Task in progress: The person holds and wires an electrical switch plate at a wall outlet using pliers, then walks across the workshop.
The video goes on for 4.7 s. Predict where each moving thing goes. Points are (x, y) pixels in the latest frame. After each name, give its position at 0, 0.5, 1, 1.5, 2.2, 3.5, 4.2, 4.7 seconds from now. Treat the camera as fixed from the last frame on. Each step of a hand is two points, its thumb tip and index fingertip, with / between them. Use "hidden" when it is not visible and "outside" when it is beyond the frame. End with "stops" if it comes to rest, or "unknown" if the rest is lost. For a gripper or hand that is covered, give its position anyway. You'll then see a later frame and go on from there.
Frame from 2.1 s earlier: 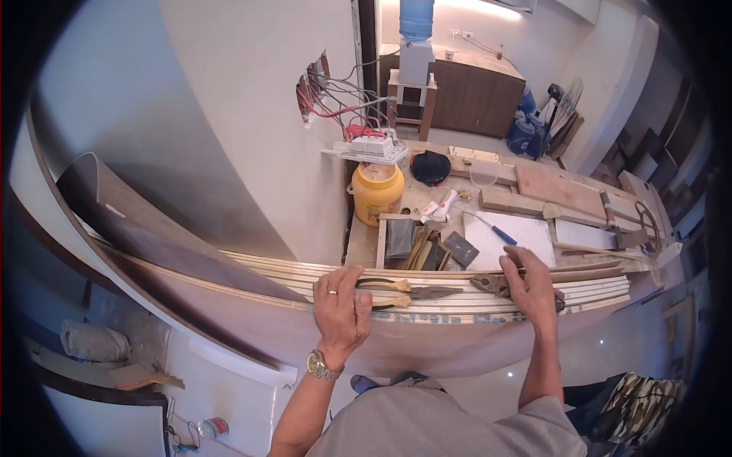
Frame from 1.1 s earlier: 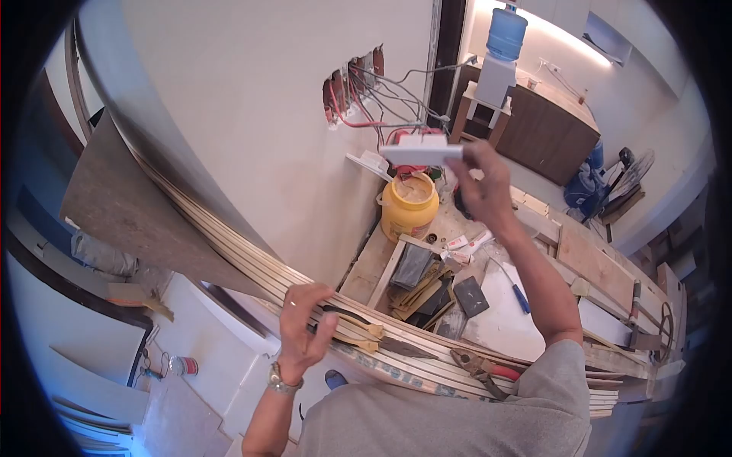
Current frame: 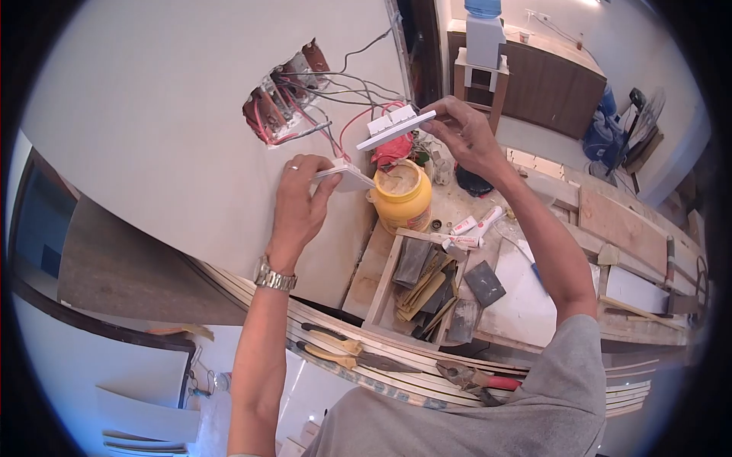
white switch plate: (343, 175) (346, 179) (350, 175) (350, 174) (357, 179) (365, 172) (364, 174) (343, 183)
left hand: (337, 177)/(327, 167) (337, 166)/(326, 169) (341, 160)/(331, 165) (341, 158)/(332, 164) (331, 187)/(323, 168) (332, 190)/(333, 162) (330, 200)/(328, 159) (338, 198)/(326, 176)
right hand: (425, 125)/(426, 118) (427, 128)/(426, 117) (392, 195)/(393, 179) (384, 180)/(391, 181) (389, 180)/(391, 182) (376, 191)/(393, 163) (376, 190)/(383, 155) (379, 188)/(390, 162)

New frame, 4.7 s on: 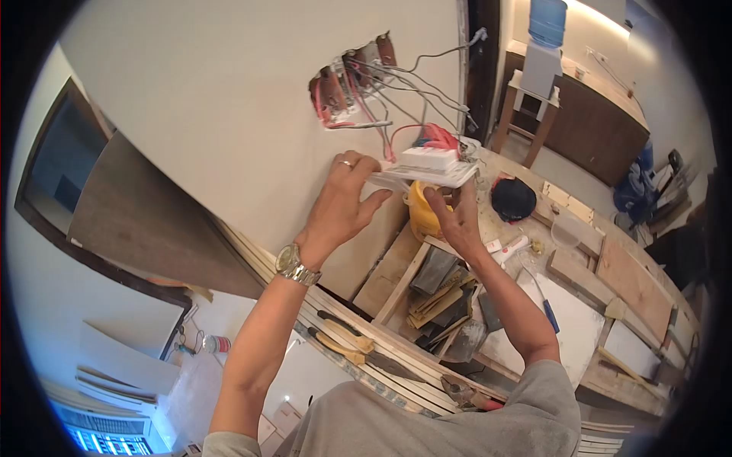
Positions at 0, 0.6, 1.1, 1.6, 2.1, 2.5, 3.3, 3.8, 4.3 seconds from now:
white switch plate with wide terminal block: (431, 167) (429, 166) (424, 159) (418, 175) stops
white switch plate: (391, 181) (376, 166) stops
left hand: (385, 195)/(378, 170) (394, 184)/(391, 167) (387, 174)/(382, 165) (382, 204)/(381, 181) (350, 293)/(349, 278) (331, 290)/(332, 276) (326, 286)/(345, 276) (335, 262)/(348, 240) (343, 260)/(355, 233)
right hand: (426, 193)/(441, 170) (450, 180)/(460, 158) (461, 165)/(467, 149) (452, 196)/(455, 172) (484, 225)/(484, 207) (534, 381)/(558, 356) (524, 446)/(537, 443) outside outside

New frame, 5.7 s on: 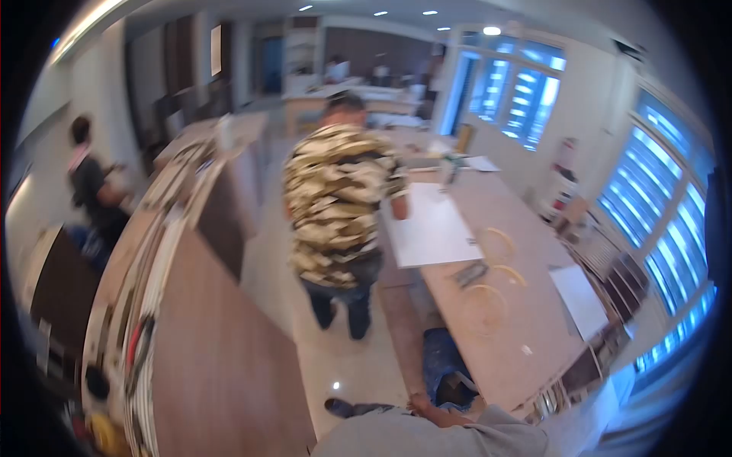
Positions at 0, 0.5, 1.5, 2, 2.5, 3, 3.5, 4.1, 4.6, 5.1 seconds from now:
right hand: (404, 399)/(401, 404) (378, 397)/(379, 400) (311, 360)/(312, 363) (178, 334)/(168, 330) (138, 338)/(128, 326) (136, 332)/(130, 322) (139, 329)/(131, 322) stops

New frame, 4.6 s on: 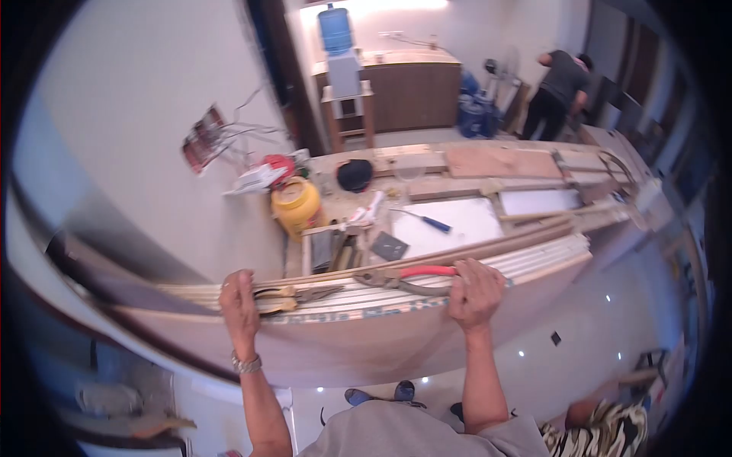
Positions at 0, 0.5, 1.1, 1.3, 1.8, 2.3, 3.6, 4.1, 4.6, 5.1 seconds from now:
left hand: (243, 276)/(251, 277) (240, 275)/(250, 277) (249, 282)/(253, 285) (247, 288)/(251, 288) (255, 287)/(259, 283) (252, 289)/(257, 282) (258, 294)/(255, 293) (258, 286)/(256, 279) (263, 300)/(259, 290) (271, 298)/(263, 284)
right hand: (458, 277)/(461, 264) (460, 283)/(468, 270) (353, 454)/(358, 423) outside unknown

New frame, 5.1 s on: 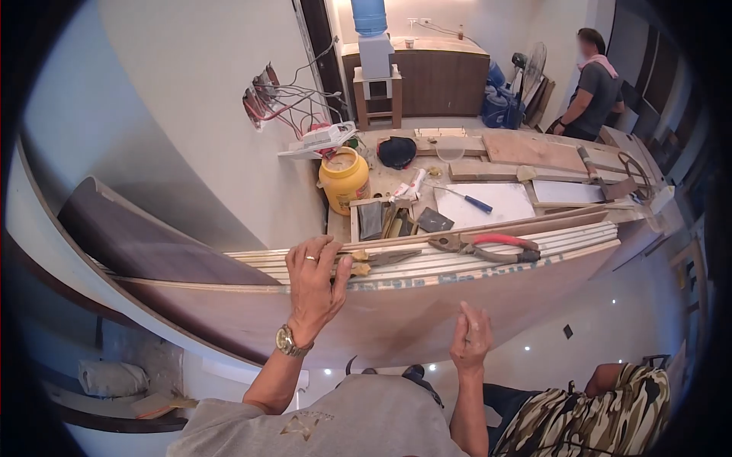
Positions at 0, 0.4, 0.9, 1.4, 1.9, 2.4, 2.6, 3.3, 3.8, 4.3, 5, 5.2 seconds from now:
left hand: (349, 261)/(340, 245) (356, 254)/(346, 240) (357, 256)/(346, 241) (361, 253)/(347, 244) (362, 250)/(345, 244) (360, 253)/(345, 245) (357, 258)/(345, 243) (357, 260)/(344, 244) (359, 259)/(344, 241) (356, 259)/(343, 242) (363, 267)/(347, 245) (367, 271)/(350, 247)
right hand: (462, 317)/(465, 306) (431, 258)/(434, 239) (426, 262)/(428, 243) (426, 253)/(428, 239) (431, 254)/(429, 240) (430, 250)/(429, 240) (428, 249)/(430, 242) (429, 247)/(429, 238) (425, 259)/(427, 248) (451, 258)/(456, 233) (482, 262)/(492, 229) (492, 254)/(506, 231)

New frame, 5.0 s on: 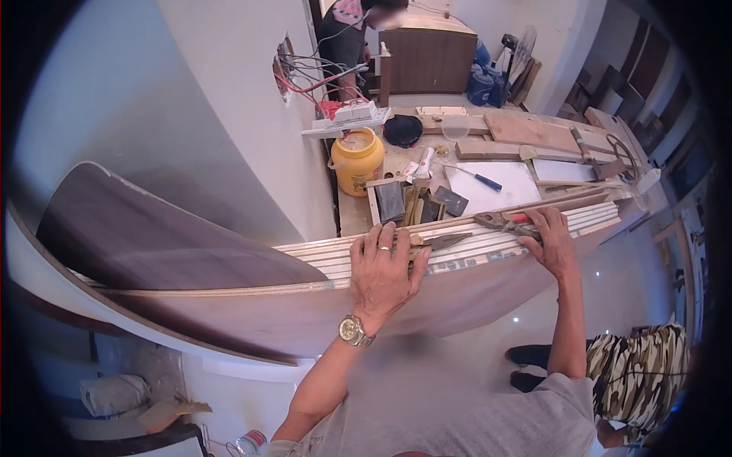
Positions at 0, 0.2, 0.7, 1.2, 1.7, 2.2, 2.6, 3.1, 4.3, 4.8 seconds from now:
red-handled combination pliers: (511, 224) (519, 220) (516, 139) (414, 100) (384, 95) (389, 88) (379, 103) (370, 93) (408, 54) (405, 75)
yellow-handled needle-nose pliers: (421, 244) (421, 244) (417, 244) (363, 232) (348, 228) (353, 227) (357, 229) hidden (381, 195) (399, 105)
left hand: (423, 253)/(405, 231) (427, 257)/(408, 233) (431, 254)/(406, 228) (383, 238)/(358, 224) (381, 228)/(347, 225) (388, 226)/(352, 226) (395, 227)/(354, 228) unknown
right hand: (522, 241)/(531, 210) (529, 233)/(541, 212) (514, 145)/(509, 148) (434, 129)/(413, 108) (400, 117)/(394, 109) (398, 105)/(395, 105) (396, 123)/(389, 112) (387, 113)/(380, 99) (424, 80)/(420, 68) (426, 97)/(420, 85)

